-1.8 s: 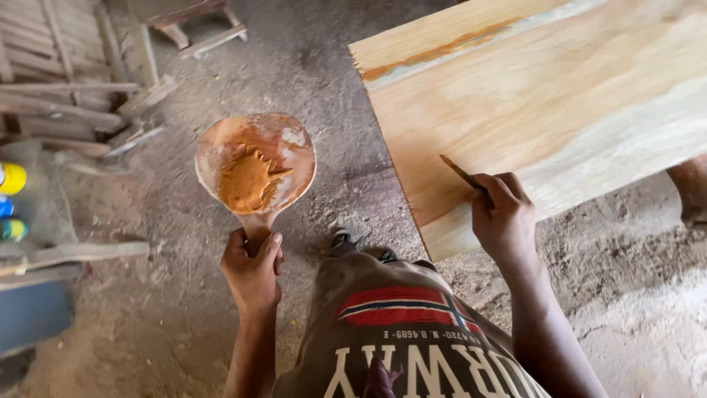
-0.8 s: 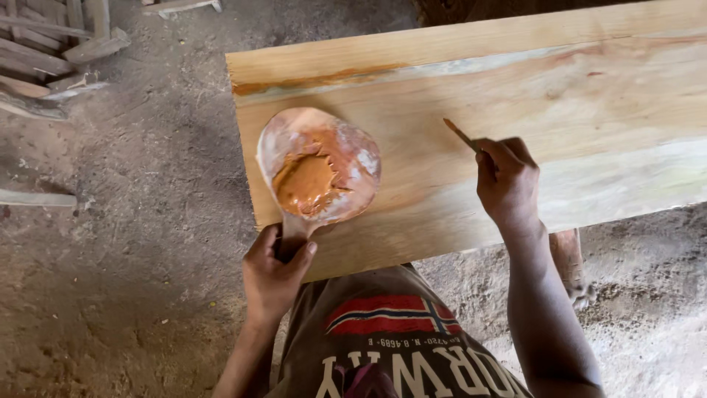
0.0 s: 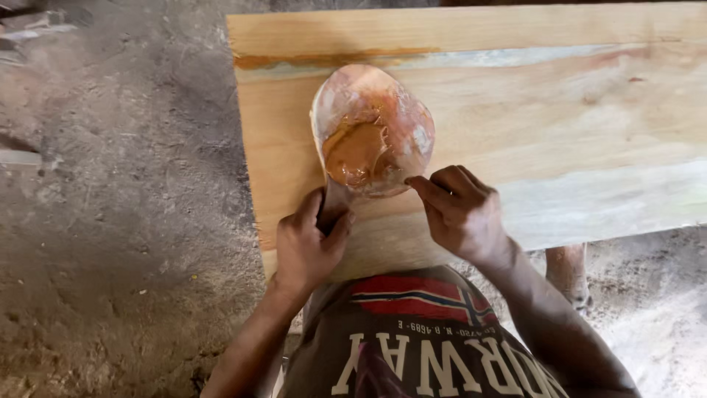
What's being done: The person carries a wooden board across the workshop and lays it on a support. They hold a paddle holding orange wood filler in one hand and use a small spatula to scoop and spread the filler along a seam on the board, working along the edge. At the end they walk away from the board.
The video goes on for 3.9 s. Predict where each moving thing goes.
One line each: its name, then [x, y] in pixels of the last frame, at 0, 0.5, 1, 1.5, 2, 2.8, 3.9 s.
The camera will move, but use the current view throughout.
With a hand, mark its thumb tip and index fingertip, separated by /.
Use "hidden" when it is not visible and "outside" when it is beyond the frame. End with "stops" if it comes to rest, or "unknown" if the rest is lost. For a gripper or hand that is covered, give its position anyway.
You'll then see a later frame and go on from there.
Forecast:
small narrow spatula: [413, 182] [467, 65] [464, 81] [504, 76] [445, 85] [445, 76] [503, 65]
left hand: [348, 213]/[330, 195] [349, 226]/[326, 197] [346, 229]/[325, 198] [339, 223]/[314, 185] [341, 225]/[319, 189] stops
right hand: [429, 183]/[414, 180] [476, 72]/[464, 65] [468, 79]/[448, 69] [519, 89]/[507, 75] [465, 103]/[458, 85] [473, 88]/[463, 68] [503, 69]/[491, 63]

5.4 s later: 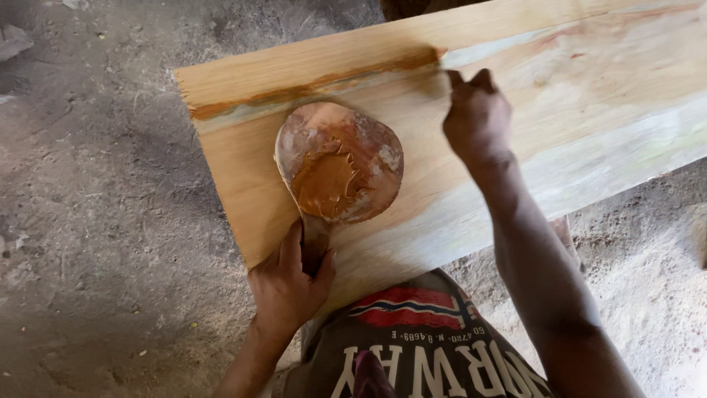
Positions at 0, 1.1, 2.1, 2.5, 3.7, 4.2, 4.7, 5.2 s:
small narrow spatula: [447, 73] [446, 83] [442, 73] [471, 65] [406, 76] [439, 67] [478, 56] [483, 54]
right hand: [456, 94]/[445, 73] [458, 86]/[427, 69] [455, 85]/[436, 60] [467, 85]/[454, 61] [434, 91]/[409, 60] [450, 86]/[431, 61] [477, 82]/[465, 56] [496, 56]/[484, 56]

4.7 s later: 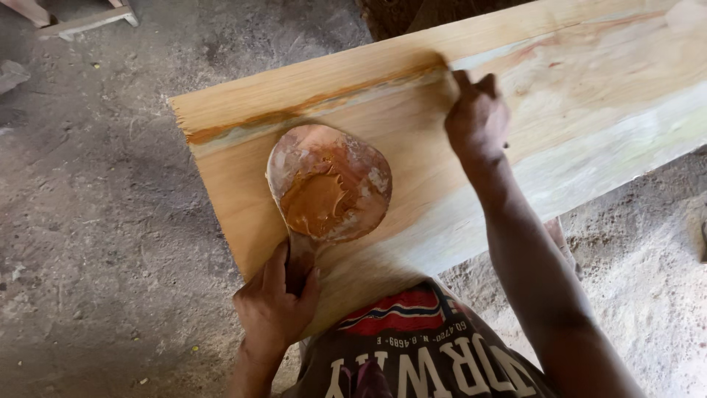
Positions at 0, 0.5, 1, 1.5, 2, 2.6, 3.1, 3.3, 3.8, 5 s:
round wooden paddle with orange filler: [328, 186] [327, 187] [327, 188] [326, 186] [330, 179] [365, 152] [367, 150] [367, 152] [372, 154] [375, 155]
small narrow spatula: [455, 75] [460, 73] [445, 88] [498, 66] [453, 79] [430, 80] [429, 144] [396, 174] [454, 123] [489, 70]
left hand: [314, 270]/[286, 241] [313, 271]/[286, 241] [316, 273]/[285, 243] [314, 271]/[285, 240] [315, 261]/[290, 228] [332, 223]/[317, 191] [336, 226]/[315, 191] [334, 226]/[315, 193] [336, 227]/[318, 189] [338, 230]/[322, 191]
right hand: [457, 99]/[443, 76] [472, 75]/[461, 75] [465, 93]/[453, 79] [505, 78]/[495, 66] [456, 94]/[445, 78] [453, 86]/[441, 75] [439, 147]/[428, 151] [419, 175]/[400, 173] [467, 132]/[455, 126] [489, 67]/[483, 62]

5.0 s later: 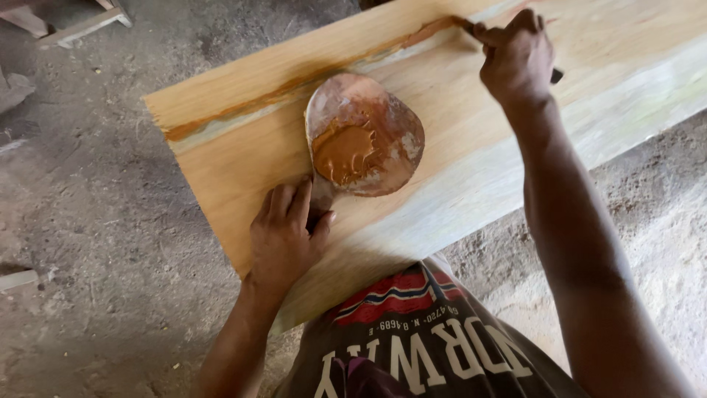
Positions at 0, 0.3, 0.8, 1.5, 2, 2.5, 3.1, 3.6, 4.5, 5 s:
small narrow spatula: [482, 34] [509, 16] [426, 54] [431, 42] [480, 31] [462, 36] [495, 16] [498, 21] [494, 21] [482, 34]
right hand: [482, 30]/[475, 26] [524, 24]/[508, 17] [436, 72]/[426, 51] [452, 44]/[442, 24] [481, 43]/[465, 18] [462, 53]/[443, 33] [509, 22]/[497, 16] [499, 25]/[480, 15] [496, 40]/[493, 11] [491, 29]/[490, 21]

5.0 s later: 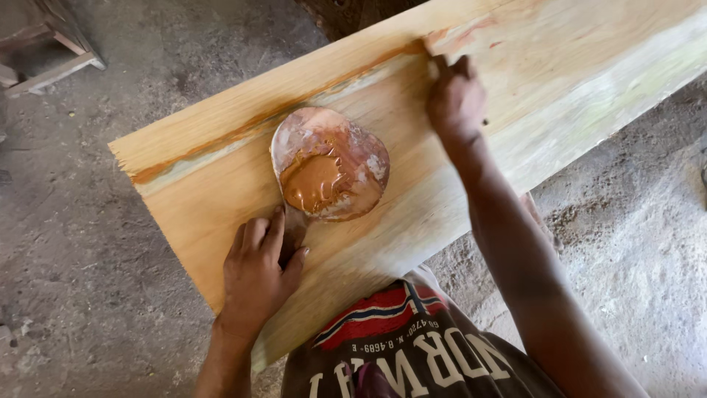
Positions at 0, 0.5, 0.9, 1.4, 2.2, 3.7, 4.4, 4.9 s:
round wooden paddle with orange filler: [329, 167] [330, 163] [330, 164] [331, 163] [326, 163] [386, 131] [387, 130] [391, 126]
small narrow spatula: [436, 62] [421, 66] [436, 55] [453, 40] [481, 30] [477, 24] [498, 22] [485, 27]
left hand: [303, 253]/[281, 209] [305, 251]/[282, 206] [305, 251]/[283, 207] [305, 248]/[282, 205] [298, 249]/[277, 208] [351, 192]/[336, 167] stops
right hand: [443, 57]/[442, 50] [442, 60]/[442, 54] [445, 56]/[434, 38] [446, 45]/[443, 36] [491, 42]/[482, 30] [486, 27]/[475, 21] [510, 33]/[500, 23] [492, 24]/[502, 24]

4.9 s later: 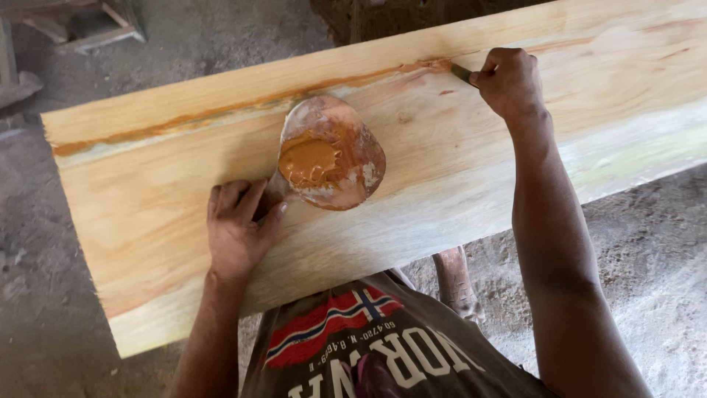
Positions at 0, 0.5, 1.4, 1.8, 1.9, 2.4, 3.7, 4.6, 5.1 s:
small narrow spatula: [465, 74] [440, 82] [448, 77] [408, 86] [397, 89] [419, 87] [453, 73] [438, 88] [487, 63]
right hand: [472, 73]/[482, 75] [447, 92]/[438, 76] [456, 96]/[450, 69] [414, 114]/[408, 82] [418, 107]/[406, 82] [438, 99]/[441, 85] [437, 85]/[437, 70] [454, 88]/[442, 74] [490, 53]/[472, 57]

